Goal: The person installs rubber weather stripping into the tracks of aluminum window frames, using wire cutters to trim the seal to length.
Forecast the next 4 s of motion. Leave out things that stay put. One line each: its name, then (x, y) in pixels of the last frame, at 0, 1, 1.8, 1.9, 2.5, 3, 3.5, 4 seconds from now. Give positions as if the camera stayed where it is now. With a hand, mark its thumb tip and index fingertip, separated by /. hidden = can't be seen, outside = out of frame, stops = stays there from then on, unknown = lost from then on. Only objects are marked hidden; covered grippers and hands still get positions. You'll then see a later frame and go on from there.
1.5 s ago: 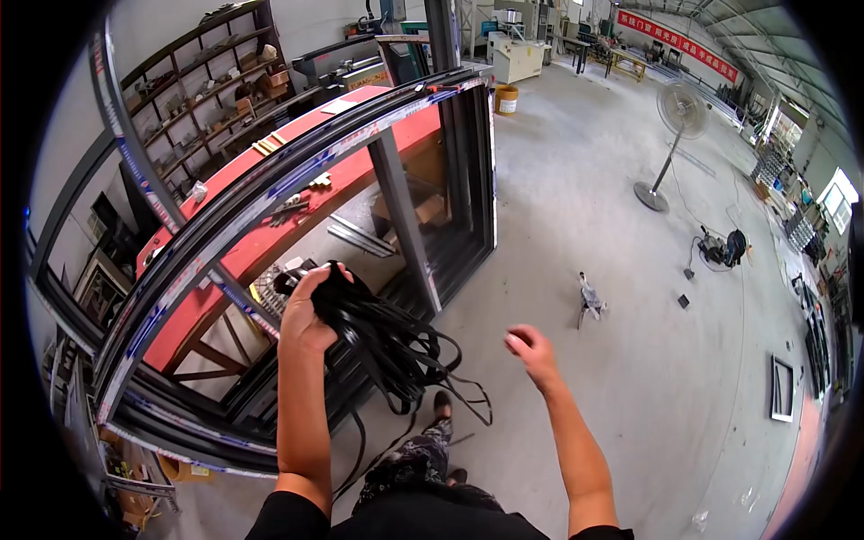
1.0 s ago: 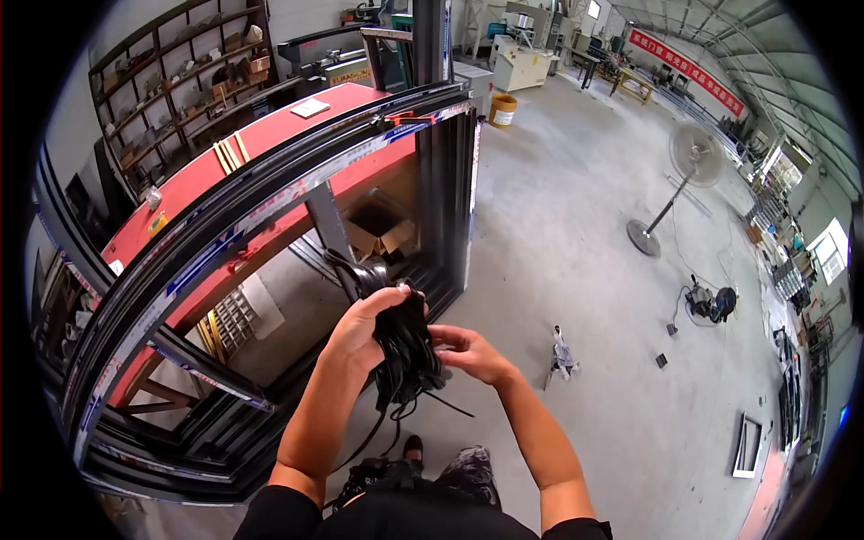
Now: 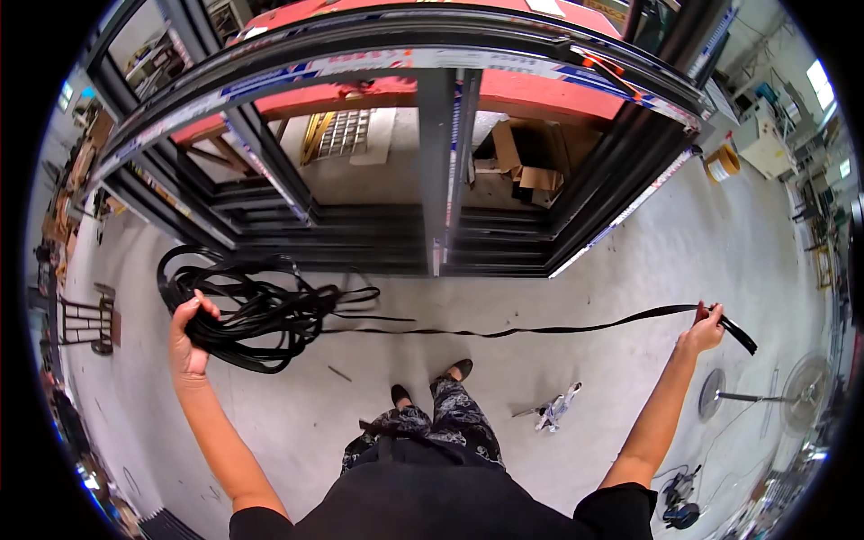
black rubber weather stripping bundle: (254, 310) (256, 398) (298, 415) (298, 419) (289, 434) (270, 449) (270, 462) (271, 448)
left hand: (192, 301)/(200, 296) (277, 388)/(319, 370) (402, 393)/(389, 375) (392, 389)/(382, 377) (387, 389)/(389, 381) (328, 359)/(334, 356) (82, 408)/(82, 401) (75, 338)/(78, 320)
right hand: (721, 305)/(712, 306) (371, 381)/(374, 376) (413, 387)/(429, 385) (413, 387)/(430, 387) (407, 403)/(407, 381) (415, 384)/(419, 379) (787, 326)/(782, 326) (678, 242)/(675, 242)

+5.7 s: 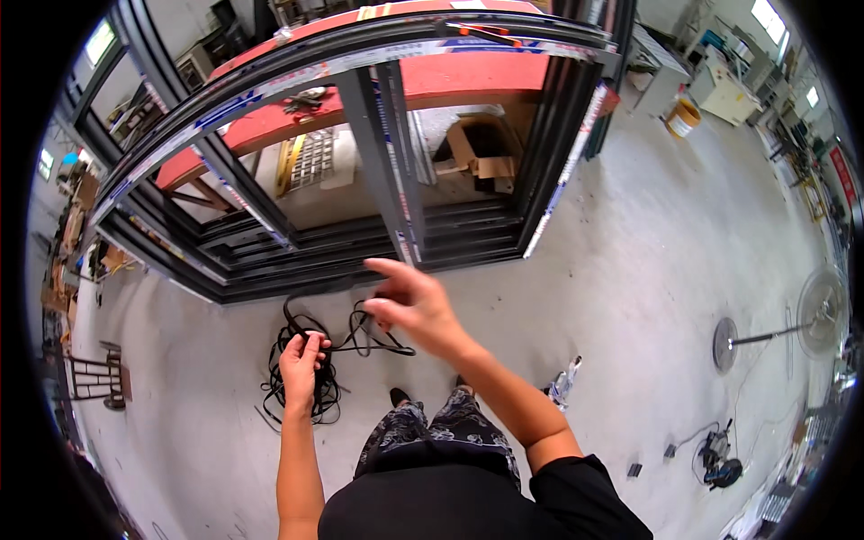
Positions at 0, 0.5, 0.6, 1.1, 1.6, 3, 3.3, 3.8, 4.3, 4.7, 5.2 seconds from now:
black rubber weather stripping bundle: (305, 378) (284, 375) (284, 375) (296, 366) (303, 353) (320, 194) (311, 199) (308, 209) (313, 189) (308, 190) (305, 186)
left hand: (319, 336)/(325, 339) (362, 341)/(369, 339) (363, 343)/(370, 339) (372, 346)/(374, 341) (348, 329)/(368, 321) (352, 242)/(363, 251) (349, 254)/(357, 264) (348, 263)/(356, 272) (330, 173)/(335, 171) (343, 138)/(348, 139) (347, 133)/(352, 145)
right hand: (363, 310)/(361, 271) (398, 300)/(396, 273) (399, 302)/(396, 281) (414, 305)/(410, 296) (441, 249)/(441, 240) (371, 79)/(378, 73) (370, 76)/(382, 69) (369, 77)/(375, 72) (372, 79)/(379, 74) (376, 91)/(379, 87) (377, 80)/(383, 77)

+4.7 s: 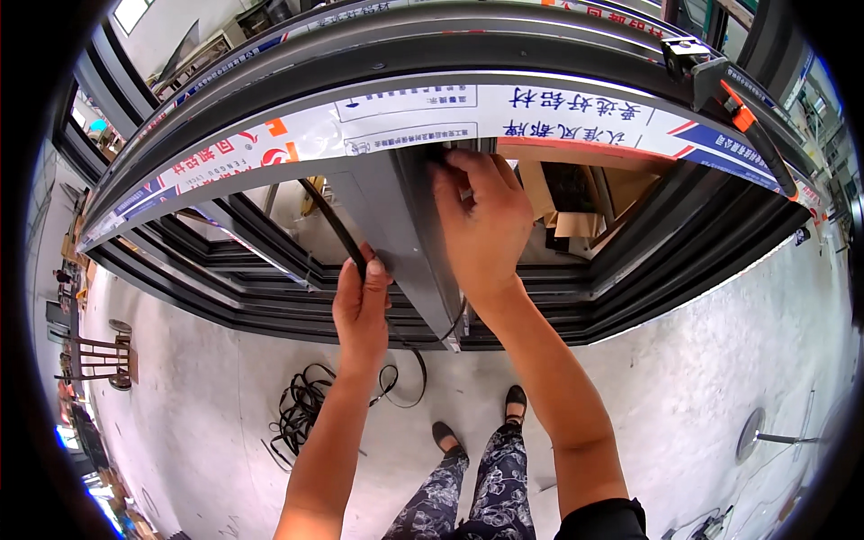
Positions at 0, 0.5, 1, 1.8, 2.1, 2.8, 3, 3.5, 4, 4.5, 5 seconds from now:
black rubber weather stripping bundle: (301, 412) (294, 411) (292, 411) (294, 407) (298, 405) (309, 396) (310, 398) (308, 403) (302, 404) stops
left hand: (370, 261)/(381, 253) (377, 250)/(388, 268) (381, 253)/(388, 241) (380, 261)/(390, 249) (380, 262)/(389, 250) (380, 257)/(389, 242) (380, 255)/(387, 239) (379, 253)/(382, 232) stops
right hand: (446, 169)/(454, 160) (452, 146)/(466, 139) (440, 171)/(456, 145) (439, 211)/(449, 184) (447, 233)/(458, 190) (450, 250)/(464, 209) (453, 254)/(464, 216) (457, 270)/(465, 239) (448, 227)/(466, 196) (459, 280)/(466, 270) (462, 278)/(464, 269)

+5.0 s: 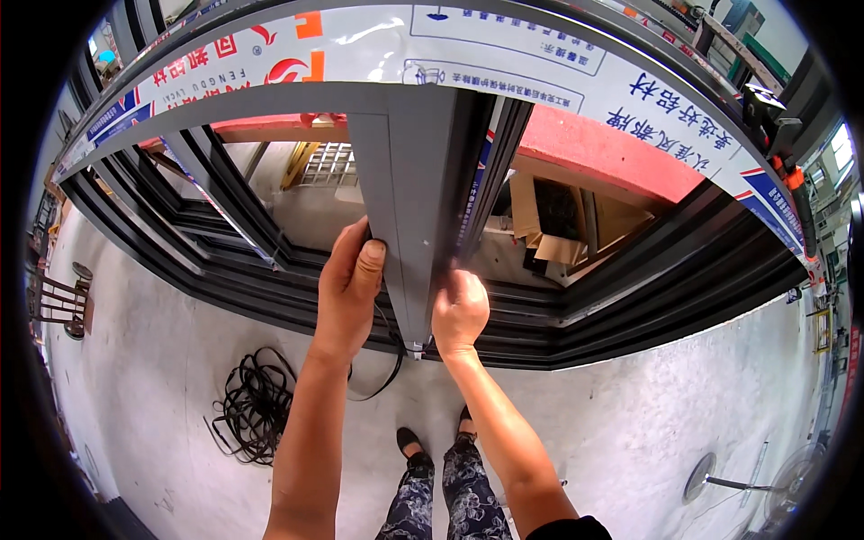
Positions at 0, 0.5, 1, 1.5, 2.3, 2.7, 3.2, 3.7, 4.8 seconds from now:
left hand: (376, 239)/(382, 218) (376, 238)/(383, 218) (375, 235)/(380, 217) (372, 237)/(384, 222) (372, 241)/(379, 219) (380, 243)/(385, 223) (324, 417)/(338, 424) (348, 500)/(356, 504) (339, 514)/(348, 519)
right hand: (448, 284)/(452, 275) (445, 279)/(456, 271) (442, 281)/(449, 276) (447, 283)/(468, 264) (445, 281)/(460, 252) (443, 293)/(457, 267) (444, 297)/(456, 274) (442, 305)/(453, 283) (446, 258)/(476, 233)

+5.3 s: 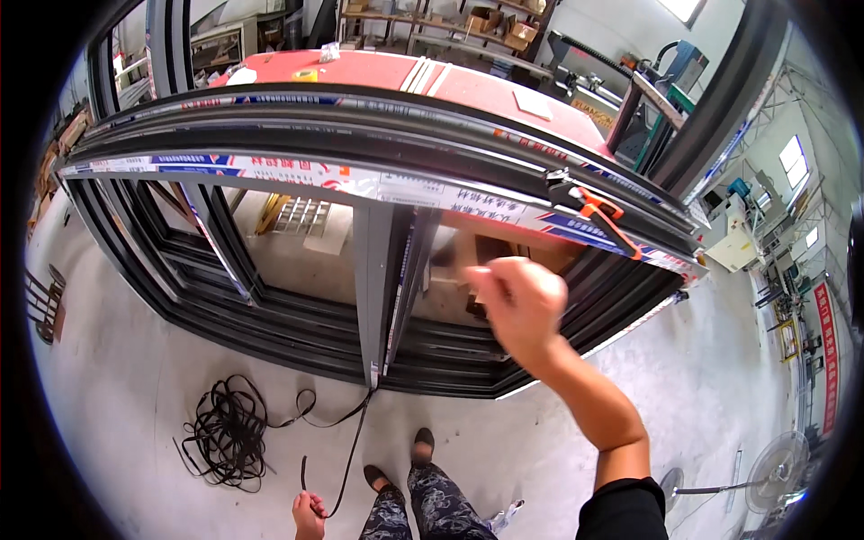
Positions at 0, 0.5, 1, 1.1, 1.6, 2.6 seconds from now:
black rubber weather stripping bundle: (227, 432) (205, 459) (200, 476) (227, 437) stops
left hand: (302, 492)/(310, 498) (314, 472)/(324, 479) (346, 471)/(354, 465) (351, 471)/(363, 462) (280, 488)/(320, 452) outside/(283, 539)
right hand: (472, 272)/(492, 276) (553, 282)/(568, 245) (408, 453)/(408, 435) (419, 452)/(420, 439) (489, 425)/(495, 427) (454, 352)/(450, 329)

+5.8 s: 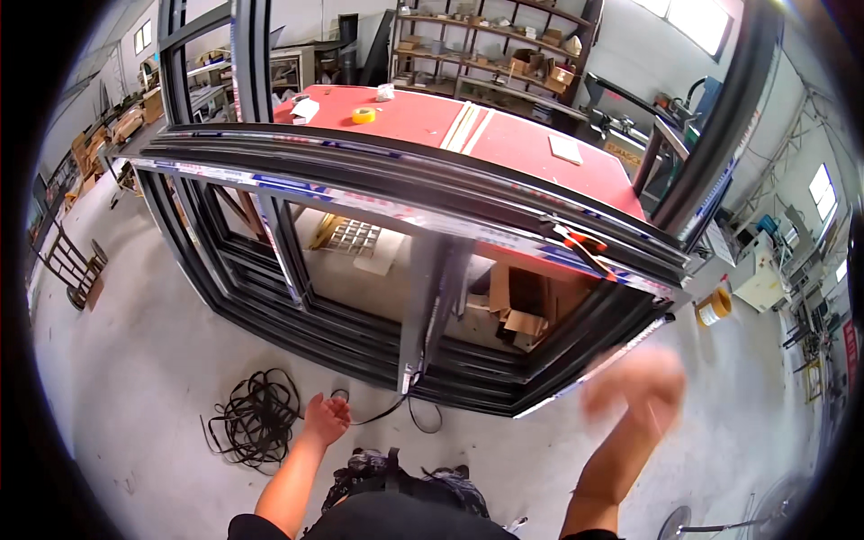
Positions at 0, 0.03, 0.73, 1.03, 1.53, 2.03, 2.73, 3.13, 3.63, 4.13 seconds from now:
black rubber weather stripping bundle: (255, 420) (255, 420) (255, 420) (255, 420) (255, 420) (255, 420) (262, 421) (260, 422) (275, 419) (272, 423)
orange-handled wire cutters: (576, 242) (576, 242) (564, 233) (656, 238) (475, 416) (456, 429) (461, 424) stops
left hand: (318, 392)/(335, 398) (323, 396)/(341, 402) (363, 480)/(373, 482) (382, 446)/(386, 449) (389, 423)/(389, 424) (393, 406)/(391, 401) (424, 412)/(426, 407) (413, 407)/(411, 406) (425, 409)/(419, 399) (423, 398)/(420, 396)
right hand: (648, 438)/(639, 447) (629, 357)/(623, 357) (566, 248)/(575, 230) (648, 261)/(644, 257) (473, 416)/(480, 419) (459, 433)/(464, 431) (471, 425)/(470, 423) (442, 415)/(445, 411) (441, 407)/(437, 405) (465, 381)/(462, 381)

